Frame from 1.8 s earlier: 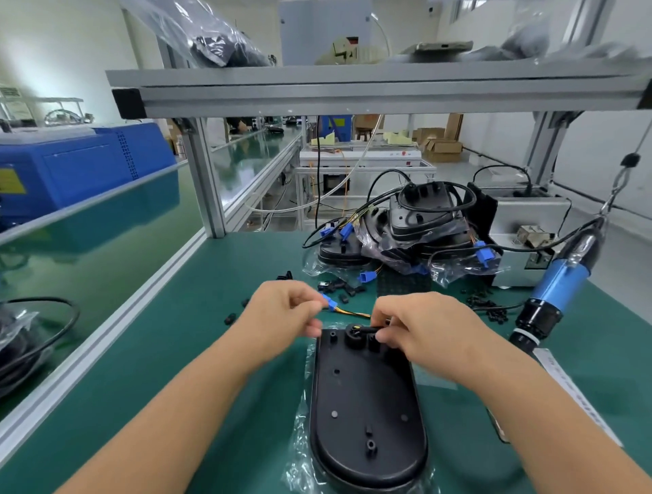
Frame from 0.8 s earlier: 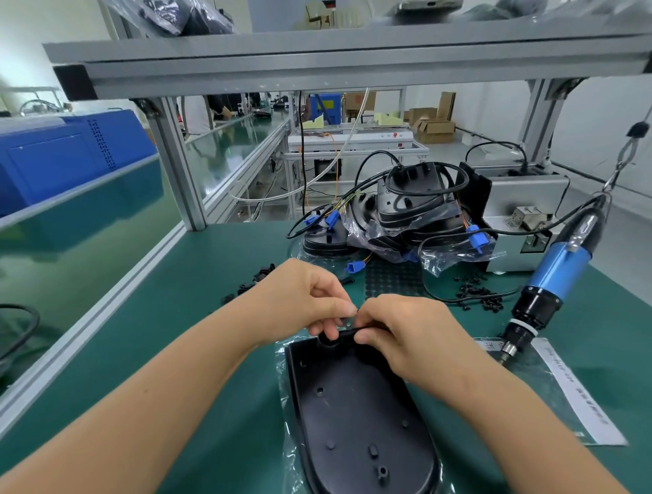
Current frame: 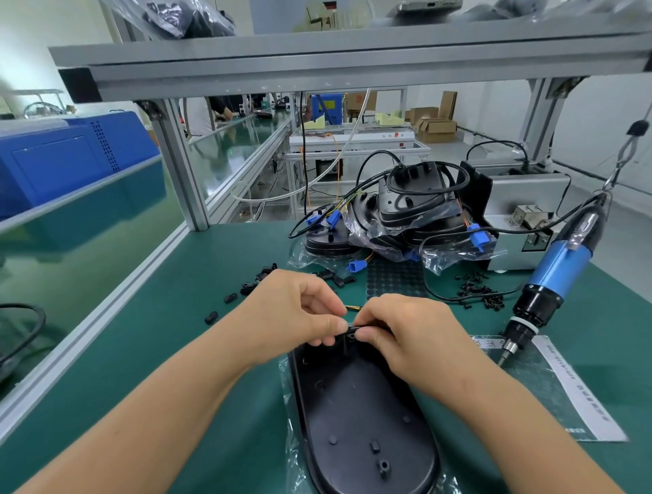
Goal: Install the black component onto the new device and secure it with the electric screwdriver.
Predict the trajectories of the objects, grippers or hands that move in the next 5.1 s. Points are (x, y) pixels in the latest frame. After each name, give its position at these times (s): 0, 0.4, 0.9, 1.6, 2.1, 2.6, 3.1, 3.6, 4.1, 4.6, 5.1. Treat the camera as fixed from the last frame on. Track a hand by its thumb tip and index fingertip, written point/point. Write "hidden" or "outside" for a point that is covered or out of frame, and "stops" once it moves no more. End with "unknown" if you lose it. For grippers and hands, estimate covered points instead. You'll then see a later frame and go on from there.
small black cable clamp: (346, 332) (344, 332) (342, 332) (342, 333) (343, 334) (345, 335) (349, 337) (347, 337) (345, 337) (344, 337) (335, 339)
left hand: (343, 326)/(342, 317) (342, 314)/(331, 295) (341, 317)/(329, 300) (337, 310)/(324, 294) (335, 328)/(334, 318) (340, 322)/(329, 295) (347, 324)/(337, 295) (336, 330)/(328, 298) (347, 338)/(338, 292) (343, 344)/(338, 285) (329, 345)/(334, 301)
right hand: (353, 328)/(354, 323) (353, 331)/(357, 323) (352, 336)/(352, 319) (351, 339)/(346, 330) (348, 337)/(352, 330) (349, 336)/(353, 332) (350, 338)/(354, 334) (346, 334)/(340, 337) (352, 336)/(345, 342) (351, 342)/(347, 347) (343, 351)/(346, 344)

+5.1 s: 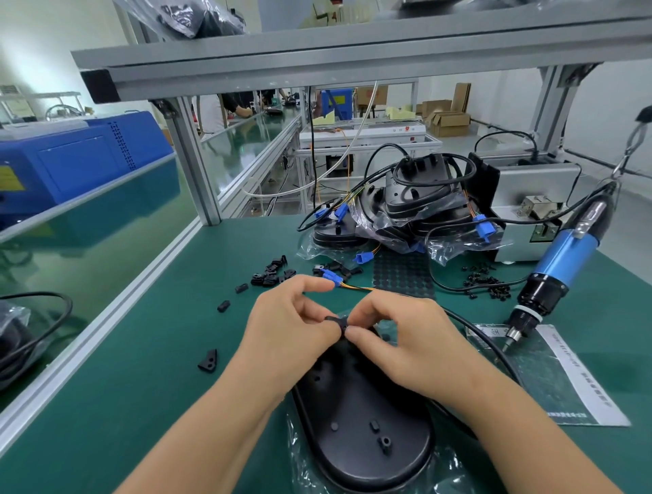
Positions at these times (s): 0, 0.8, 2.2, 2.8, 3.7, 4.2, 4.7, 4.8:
blue electric screwdriver: (566, 258) (566, 258) (566, 258) (566, 258) (566, 258) (562, 255) (583, 174) (553, 179)
small black cable clamp: (339, 323) (344, 331) (338, 345) (338, 349) hidden hidden hidden hidden
left hand: (334, 329)/(339, 287) (338, 330)/(339, 330) (340, 338)/(340, 338) (333, 337)/(330, 342) (473, 288)/(464, 289) (450, 258)/(460, 258) (374, 270)/(377, 268) (370, 266)/(373, 266)
right hand: (347, 333)/(349, 328) (352, 341)/(351, 337) (339, 341)/(348, 341) (335, 337)/(340, 342) (530, 265)/(519, 275) (534, 262)/(529, 272) (513, 175)/(513, 175) (486, 179)/(498, 175)

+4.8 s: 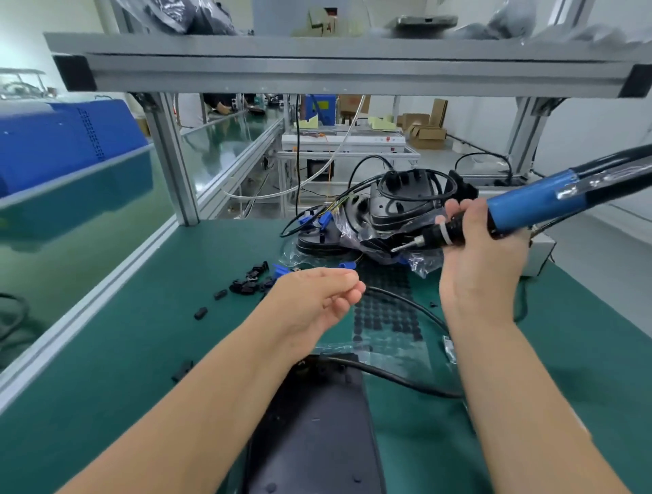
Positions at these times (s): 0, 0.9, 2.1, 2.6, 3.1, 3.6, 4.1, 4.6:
blue electric screwdriver: (532, 205) (498, 232) hidden hidden (360, 244) (332, 225) (334, 235) (341, 222)
tiny black screw: hidden (334, 268) hidden hidden (322, 363) stops
left hand: (358, 280)/(361, 280) (334, 274)/(338, 266) (327, 348)/(322, 357) (327, 349)/(321, 357) (328, 353)/(319, 359) (324, 352)/(316, 358) stops
right hand: (472, 201)/(482, 197) (434, 217)/(428, 220) unknown

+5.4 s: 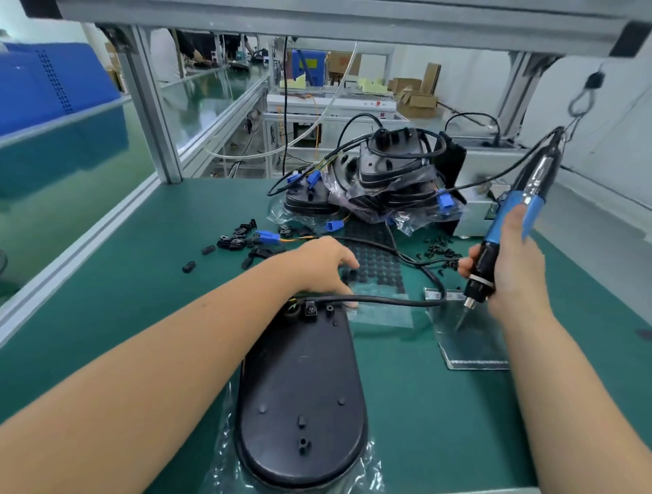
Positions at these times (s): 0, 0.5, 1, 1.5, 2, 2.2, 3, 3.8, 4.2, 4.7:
blue electric screwdriver: (514, 219) (523, 235) (516, 237) stops
clear sheet of black adhesive dots: (375, 269) (375, 265) (359, 274) (356, 264) (352, 268) (350, 268) (346, 261) stops
left hand: (356, 300)/(358, 265) (351, 286)/(320, 272) (343, 282)/(348, 269) (347, 258)/(355, 254) (347, 258)/(354, 255) (348, 257)/(355, 255) (278, 257)/(287, 255) (280, 262)/(285, 261) (280, 264)/(287, 264) (286, 268)/(292, 269)
right hand: (523, 199)/(494, 226) (512, 223)/(530, 243) (349, 259)/(344, 253) (355, 245)/(357, 247) (359, 250)/(359, 246) (355, 249)/(355, 251) (283, 341)/(288, 358) (285, 341)/(288, 356) (281, 343)/(287, 356) (272, 340)/(298, 326)

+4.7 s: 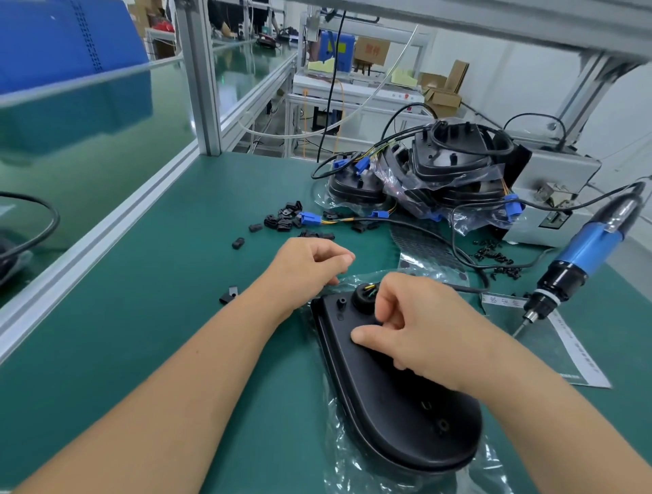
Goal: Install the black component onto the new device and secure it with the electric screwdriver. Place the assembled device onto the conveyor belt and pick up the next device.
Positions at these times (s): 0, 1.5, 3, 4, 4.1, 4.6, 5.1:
black oval device with cable: (392, 385) (362, 398) hidden outside hidden hidden hidden
left hand: (347, 256)/(354, 258) (279, 302)/(282, 218) unknown
right hand: (346, 330)/(375, 318) (387, 391)/(384, 392) (141, 271)/(128, 288) (268, 239)/(255, 249) (317, 233)/(305, 242) (431, 224)/(420, 226) (452, 226)/(447, 219)

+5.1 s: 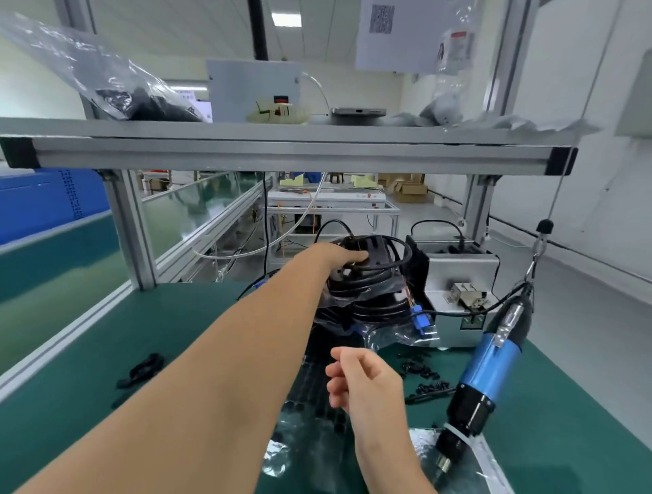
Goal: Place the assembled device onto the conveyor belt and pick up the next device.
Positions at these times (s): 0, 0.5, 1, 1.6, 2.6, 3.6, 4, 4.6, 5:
black oval device with cable: (367, 265) (319, 270) outside outside stops
small black cable clamp: (64, 485) (64, 485) (64, 485) outside (193, 401) (214, 421) (222, 428) (233, 428) (240, 426)
left hand: (374, 252)/(345, 266) (313, 244)/(312, 260) (179, 491)/outside outside (177, 435)/(167, 410) (199, 441)/(196, 428) (201, 431)/(216, 426) (206, 431)/(228, 411) (215, 438)/(243, 425)
right hand: (341, 355)/(326, 352) (375, 334)/(350, 336) (233, 423)/(237, 443) (275, 418)/(270, 409) (173, 423)/(178, 391) (210, 459)/(221, 466) (226, 446)/(230, 446) (228, 441)/(233, 446) (239, 431)/(240, 445)

